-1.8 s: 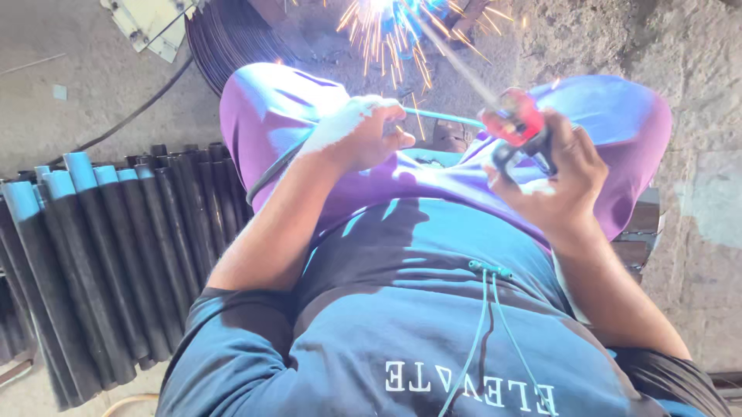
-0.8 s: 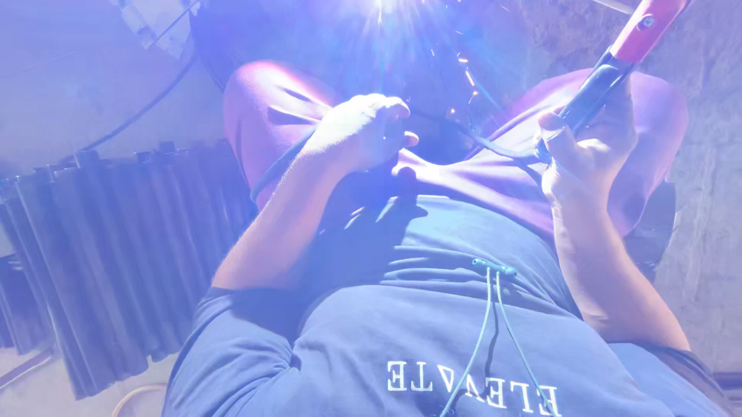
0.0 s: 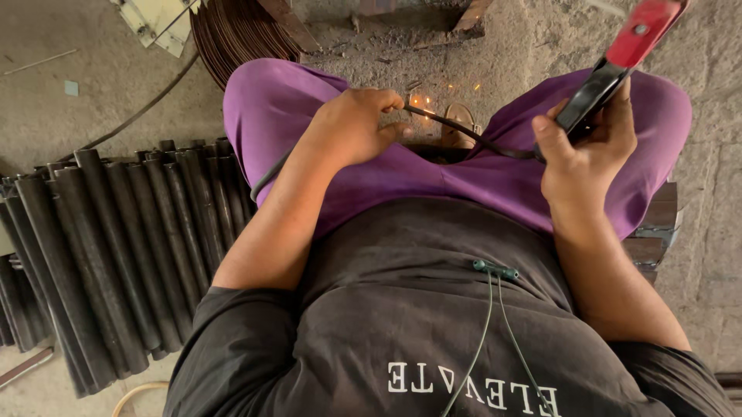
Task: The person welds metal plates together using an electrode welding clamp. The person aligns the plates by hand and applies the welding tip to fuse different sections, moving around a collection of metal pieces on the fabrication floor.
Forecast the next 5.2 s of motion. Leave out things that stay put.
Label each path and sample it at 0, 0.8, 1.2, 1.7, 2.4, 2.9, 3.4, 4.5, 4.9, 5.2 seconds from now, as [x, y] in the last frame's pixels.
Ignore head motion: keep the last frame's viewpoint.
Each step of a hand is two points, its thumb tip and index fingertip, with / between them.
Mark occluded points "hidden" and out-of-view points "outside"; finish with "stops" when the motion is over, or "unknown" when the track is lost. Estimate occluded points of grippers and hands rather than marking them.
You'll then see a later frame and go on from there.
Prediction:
red and black electrode holder: [610, 70] [587, 91] [593, 83] [607, 74] [636, 41] [655, 19] [649, 47] [646, 51] [640, 52] [639, 53]
left hand: [407, 131]/[397, 103] [409, 133]/[398, 109] [411, 134]/[398, 111] [410, 134]/[398, 109] [410, 134]/[398, 108] [415, 129]/[399, 104] [413, 140]/[398, 108] stops
right hand: [538, 116]/[590, 78] [519, 136]/[575, 86] [522, 128]/[580, 83] [531, 121]/[597, 73] [571, 79]/[624, 23] [607, 62]/[638, 28] [601, 85]/[635, 45] [598, 92]/[640, 37] [585, 90]/[637, 27] [586, 91]/[631, 48]

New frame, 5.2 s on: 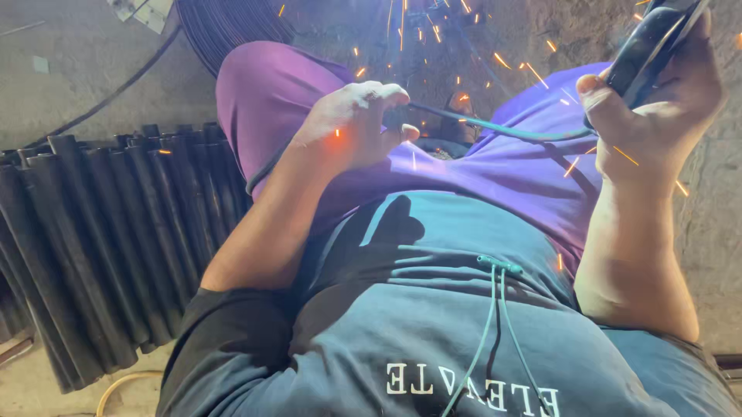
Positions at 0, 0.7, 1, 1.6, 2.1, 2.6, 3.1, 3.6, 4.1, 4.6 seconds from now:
red and black electrode holder: [647, 49] [647, 50] [677, 42] [334, 61] [342, 14] [349, 9] [330, 31] outside [386, 82] outside
black welding cable: [441, 112] [442, 112] [443, 113] [317, 135] [337, 119] [342, 116] [336, 117] [369, 87] [336, 119] [356, 84]
left hand: [415, 134]/[404, 96] [413, 132]/[403, 94] [416, 138]/[405, 103] [465, 108]/[472, 79] [469, 145]/[487, 103] [466, 149]/[487, 107] [461, 135]/[484, 98] [459, 143]/[460, 131] [459, 138]/[461, 122] [454, 148]/[449, 131]
right hand: [591, 85]/[638, 42] [592, 76]/[649, 7] [609, 55]/outside [376, 121]/[352, 44] [376, 99]/outside [382, 88]/outside [366, 105]/[349, 20] [413, 42]/outside [433, 119]/[411, 64] [487, 47]/outside

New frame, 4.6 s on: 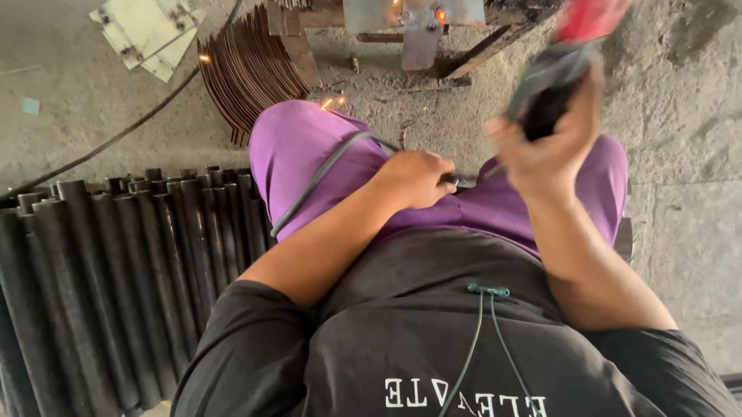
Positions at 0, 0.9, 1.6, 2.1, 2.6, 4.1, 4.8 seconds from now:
red and black electrode holder: [562, 67] [405, 123] [407, 120] [407, 119] [407, 118] [394, 135] [395, 137]
black welding cable: [362, 134] [347, 139] [342, 145] [345, 140] [345, 141] [334, 154] [335, 152]
left hand: [453, 192]/[447, 177] [450, 176]/[462, 165] [451, 174]/[461, 165] [444, 176]/[450, 173] [445, 180]/[451, 174] [459, 181]/[465, 166] [453, 182]/[461, 166]
right hand: [502, 112]/[569, 54] [426, 158]/[428, 106] [424, 162]/[431, 104] [423, 160]/[431, 100] [421, 161]/[431, 100] [418, 174]/[422, 116] [405, 192]/[420, 124]

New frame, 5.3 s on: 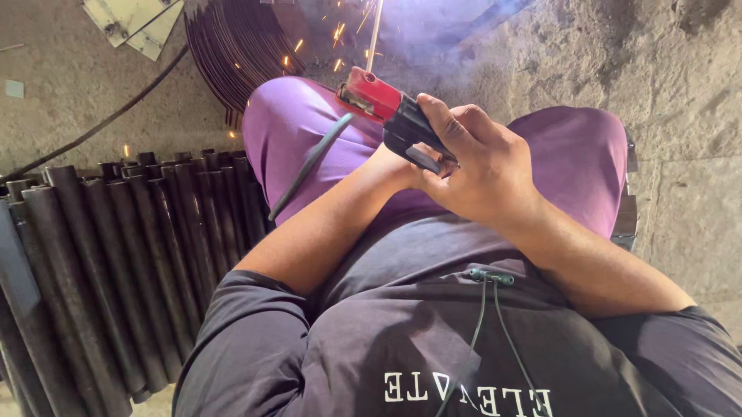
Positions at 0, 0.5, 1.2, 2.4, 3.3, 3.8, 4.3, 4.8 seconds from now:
red and black electrode holder: [397, 114] [396, 111] [403, 108] [563, 68] [541, 66] [541, 67] [544, 64] [547, 62]
black welding cable: [334, 132] [337, 127] [346, 118] [364, 116] [358, 114] [361, 115] stops
left hand: [460, 161]/[463, 149] [459, 159]/[463, 145] [464, 156]/[471, 132] [423, 152]/[415, 140] [417, 151]/[414, 139] [419, 151]/[416, 139] [419, 151]/[414, 140] [424, 149]/[418, 140]
right hand: [415, 161]/[424, 98] [418, 157]/[428, 95] [422, 156]/[433, 90] [511, 96]/[563, 63] [494, 100]/[534, 68] [494, 99]/[535, 71] [495, 94]/[538, 66] [501, 96]/[539, 68]

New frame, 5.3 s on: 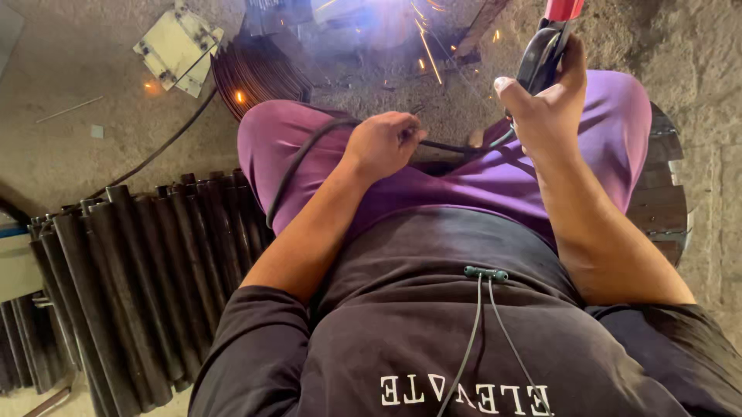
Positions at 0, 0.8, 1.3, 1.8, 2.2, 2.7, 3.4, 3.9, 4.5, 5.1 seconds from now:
red and black electrode holder: [548, 41] outside outside [513, 6] outside outside outside outside outside [536, 0]
curved steel plate with welded bracket: [371, 8] outside outside outside outside outside stops
black welding cable: [427, 144] [398, 128] [405, 134] [402, 141] [392, 119] [401, 131] [400, 137] stops
left hand: [422, 133]/[417, 130] [370, 42]/[407, 48] [307, 21]/[329, 48] [303, 32]/[318, 40] [280, 26]/[306, 32] [275, 48]/[279, 52] [293, 75]/[284, 75] [289, 74]/[281, 72] [285, 76]/[276, 76] [285, 76]/[274, 76]
right hand: [505, 81]/[536, 56] outside [555, 4]/outside [503, 2]/outside outside [511, 21]/outside [507, 36]/outside [513, 40]/outside [510, 34]/outside [505, 33]/outside

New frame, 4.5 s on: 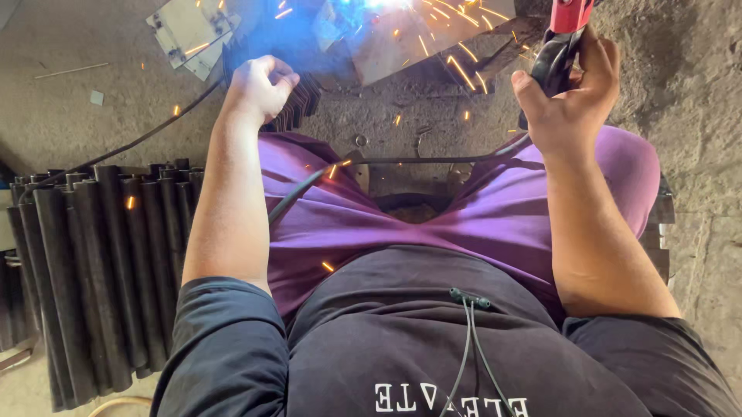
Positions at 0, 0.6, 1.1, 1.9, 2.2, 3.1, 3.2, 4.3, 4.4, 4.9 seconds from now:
red and black electrode holder: [559, 49] [556, 51] [556, 51] [556, 56] [555, 58] [640, 177] [616, 184] hidden hidden [602, 198]
curved steel plate with welded bracket: [423, 25] [423, 25] [423, 25] [423, 25] [423, 25] [422, 4] [418, 4] [686, 126] [686, 131] [676, 200]
black welding cable: [400, 161] [401, 161] [402, 160] [403, 161] [403, 162] [431, 182] [432, 186] [432, 170] stops
left hand: [296, 75]/[287, 73] [295, 76]/[285, 74] [292, 76]/[283, 74] [293, 76]/[282, 74] [292, 76]/[282, 73] [310, 41]/[318, 56] [315, 34]/[325, 49] outside outside outside/[620, 26]
right hand: [525, 77]/[566, 35] [521, 76]/[559, 34] [525, 76]/[566, 34] [531, 76]/[557, 43] [525, 74]/[554, 48] [662, 163]/[646, 163] [625, 177]/[603, 166] [682, 137]/[607, 107] [654, 158]/[621, 133] outside

